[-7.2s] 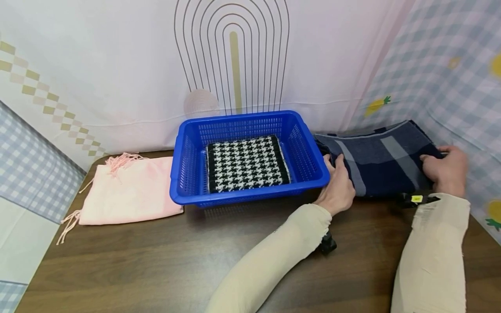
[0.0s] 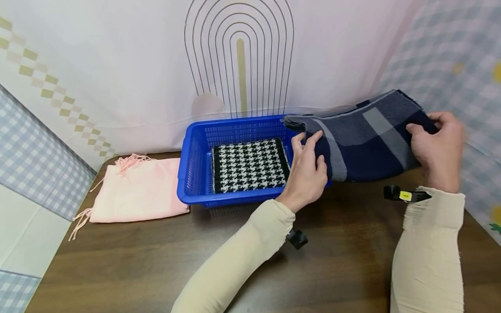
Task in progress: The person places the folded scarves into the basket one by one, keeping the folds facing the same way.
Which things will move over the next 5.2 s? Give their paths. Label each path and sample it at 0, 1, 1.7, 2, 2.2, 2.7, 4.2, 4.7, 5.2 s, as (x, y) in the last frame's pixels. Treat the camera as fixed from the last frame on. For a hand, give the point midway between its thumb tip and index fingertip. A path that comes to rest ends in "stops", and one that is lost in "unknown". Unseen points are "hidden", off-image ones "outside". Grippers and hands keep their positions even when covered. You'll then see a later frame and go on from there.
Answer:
navy and gray plaid scarf: (359, 141) (350, 140) (337, 141) (330, 141) (326, 141) (319, 141) (293, 142) (280, 144) (271, 146)
left hand: (324, 142) (311, 141) (300, 143) (292, 143) (289, 143) (283, 143) (255, 142) (247, 145) (236, 147)
right hand: (415, 120) (402, 119) (389, 118) (382, 118) (379, 118) (375, 117) (348, 117) (336, 120) (326, 123)

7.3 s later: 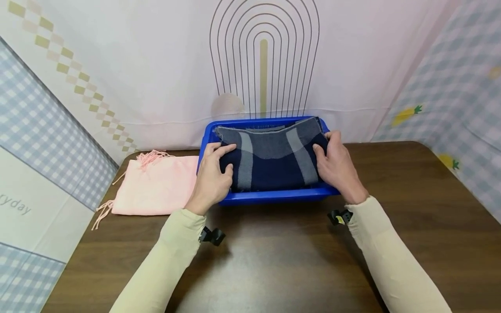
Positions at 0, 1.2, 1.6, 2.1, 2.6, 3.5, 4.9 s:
left hand: (236, 155) (233, 163) (235, 164) (238, 165) (249, 171) (246, 174) (235, 167)
right hand: (322, 139) (320, 152) (319, 151) (314, 159) (309, 167) (308, 175) (274, 171)

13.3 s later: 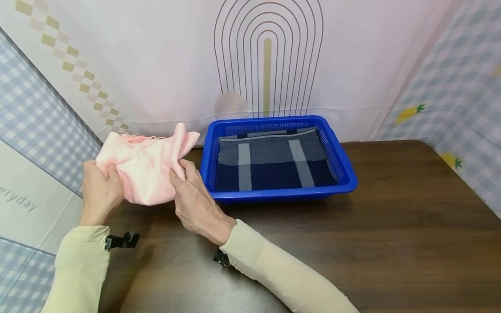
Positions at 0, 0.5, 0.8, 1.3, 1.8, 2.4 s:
pink fringed scarf: (146, 168) (150, 164) (153, 161) (165, 158) (172, 157) (184, 150)
left hand: (108, 164) (110, 161) (114, 159) (127, 155) (133, 153) (145, 145)

